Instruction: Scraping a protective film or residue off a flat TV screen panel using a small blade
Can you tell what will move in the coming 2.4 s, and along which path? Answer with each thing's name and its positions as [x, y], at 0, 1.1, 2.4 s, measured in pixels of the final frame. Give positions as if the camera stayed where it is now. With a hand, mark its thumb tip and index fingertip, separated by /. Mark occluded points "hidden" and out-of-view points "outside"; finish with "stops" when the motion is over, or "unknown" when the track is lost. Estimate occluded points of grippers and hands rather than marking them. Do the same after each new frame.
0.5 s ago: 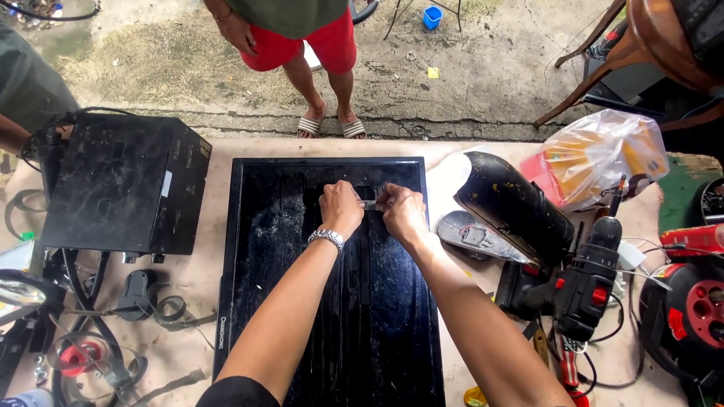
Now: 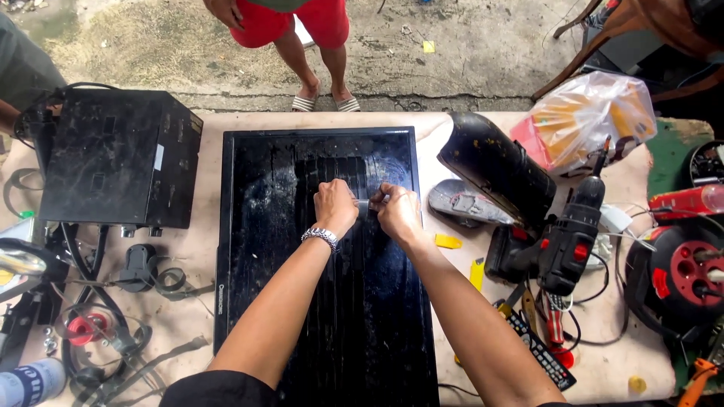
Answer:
small metal scraper blade: [364, 202] [365, 280] [370, 393]
left hand: [355, 201]/[353, 198] [355, 279]/[354, 281] [362, 386]/[355, 388]
right hand: [373, 205]/[373, 205] [377, 284]/[377, 287] [384, 405]/outside

